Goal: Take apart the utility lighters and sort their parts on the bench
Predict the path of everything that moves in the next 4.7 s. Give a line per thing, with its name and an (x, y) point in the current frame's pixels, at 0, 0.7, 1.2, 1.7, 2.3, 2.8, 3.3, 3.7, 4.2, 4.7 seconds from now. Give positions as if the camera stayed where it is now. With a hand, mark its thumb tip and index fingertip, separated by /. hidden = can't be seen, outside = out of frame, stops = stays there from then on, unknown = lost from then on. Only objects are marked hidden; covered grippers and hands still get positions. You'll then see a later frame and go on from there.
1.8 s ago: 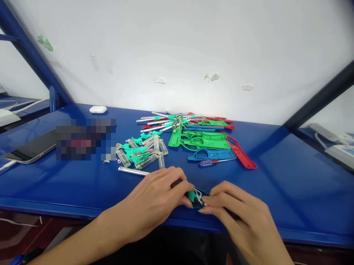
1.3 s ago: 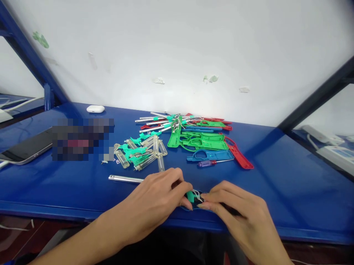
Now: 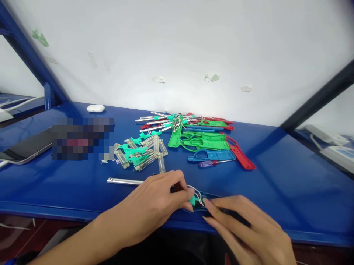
opened blue utility lighter with metal tube and green trigger: (192, 199) (192, 199) (192, 199) (187, 195) stops
left hand: (188, 198)/(194, 201) (191, 218)/(194, 194) (183, 213)/(195, 196) (156, 186)/(169, 181) (152, 189)/(174, 187) (146, 189)/(172, 189) (142, 192)/(170, 187) (156, 185)/(168, 186) (153, 188)/(175, 180) (150, 190)/(172, 184)

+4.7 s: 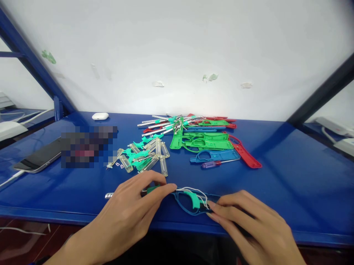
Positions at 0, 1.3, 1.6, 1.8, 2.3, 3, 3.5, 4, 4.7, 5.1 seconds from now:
clear plastic fuel tank: (164, 166) (164, 166) (164, 166) (164, 166) (164, 166) (164, 166) (164, 166) (164, 166) (161, 161) (161, 150)
left hand: (154, 193)/(175, 187) (158, 193)/(179, 188) (156, 194)/(178, 189) (158, 190)/(180, 191) (159, 188)/(177, 192) (161, 196)/(175, 194) (157, 192)/(175, 182) (137, 160)/(138, 156) (141, 168)/(148, 162) (123, 152)/(130, 153)
right hand: (219, 213)/(210, 212) (217, 212)/(210, 212) (218, 214)/(210, 214) (216, 212)/(210, 212) (217, 213)/(209, 212) (218, 211)/(211, 201) (222, 208)/(215, 196) (219, 206)/(212, 192) (159, 165)/(169, 169) (162, 152)/(171, 156)

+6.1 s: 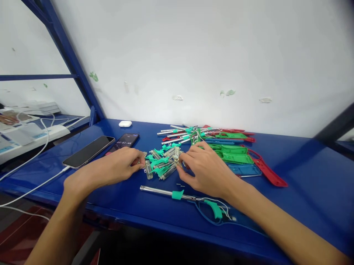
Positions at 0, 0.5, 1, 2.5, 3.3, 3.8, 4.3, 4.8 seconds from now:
small pale pink valve lever: (139, 163) hidden hidden hidden (170, 149) stops
left hand: (145, 164)/(138, 170) (153, 135)/(142, 152) (166, 142)/(160, 159) (172, 144)/(161, 150) (164, 146)/(158, 158) (160, 148)/(151, 168) (157, 154)/(150, 170) (159, 148)/(144, 168)
right hand: (177, 163)/(183, 167) (175, 165)/(180, 172) (175, 166)/(180, 174) (180, 160)/(184, 170) (177, 155)/(188, 172) (176, 162)/(183, 181) (175, 165)/(185, 186) (171, 162)/(189, 181)

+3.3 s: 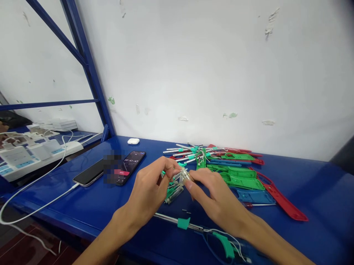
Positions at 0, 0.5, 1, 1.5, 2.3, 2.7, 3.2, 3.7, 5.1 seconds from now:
opened blue utility lighter with metal tube and green trigger: (221, 239) (221, 239) (221, 239) (221, 239) (221, 239) (221, 239) (221, 239) (227, 246) (214, 230)
clear plastic fuel tank: (187, 179) (184, 181) (184, 182) (185, 182) (299, 246) (287, 243) (284, 243) (283, 242) (277, 255)
small pale pink valve lever: (178, 172) (178, 174) (177, 173) (179, 174) (272, 225) (265, 224) (262, 225) (262, 225) (259, 244)
left hand: (172, 168)/(167, 181) (169, 171)/(161, 191) (165, 177)/(159, 194) (168, 171)/(154, 192) (234, 230)/(248, 241) (233, 233)/(263, 249) (226, 236)/(260, 259) (238, 233)/(254, 248) (221, 202)/(223, 211)
right hand: (186, 179)/(197, 198) (184, 187)/(192, 208) (183, 190)/(194, 213) (180, 186)/(198, 209) (293, 251)/(271, 231) (284, 242)/(263, 227) (283, 243)/(261, 229) (284, 246)/(262, 228) (284, 258)/(261, 244)

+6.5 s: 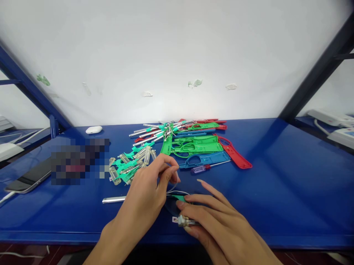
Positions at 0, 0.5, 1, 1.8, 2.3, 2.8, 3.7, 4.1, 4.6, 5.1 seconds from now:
opened blue utility lighter with metal tube and green trigger: (178, 198) (181, 197) (182, 197) (181, 200) (180, 199) (181, 204) stops
clear plastic fuel tank: (187, 222) (186, 221) (187, 222) (187, 224) (187, 222) (211, 196) stops
small pale pink valve lever: (175, 219) (175, 219) (175, 220) (174, 224) (175, 223) (195, 186) (192, 191) stops
left hand: (173, 164)/(177, 170) (180, 186)/(189, 177) (184, 183)/(186, 194) (178, 172)/(176, 186) (181, 183)/(186, 183) (184, 188)/(192, 189) (183, 190)/(193, 190) (183, 190)/(193, 189) (183, 192)/(193, 191) (184, 192)/(193, 194)
right hand: (190, 220)/(178, 211) (190, 218)/(178, 212) (190, 220)/(176, 211) (191, 223)/(178, 217) (191, 219)/(179, 216) (207, 192)/(203, 187) (208, 193)/(200, 189) (208, 194)/(201, 192) stops

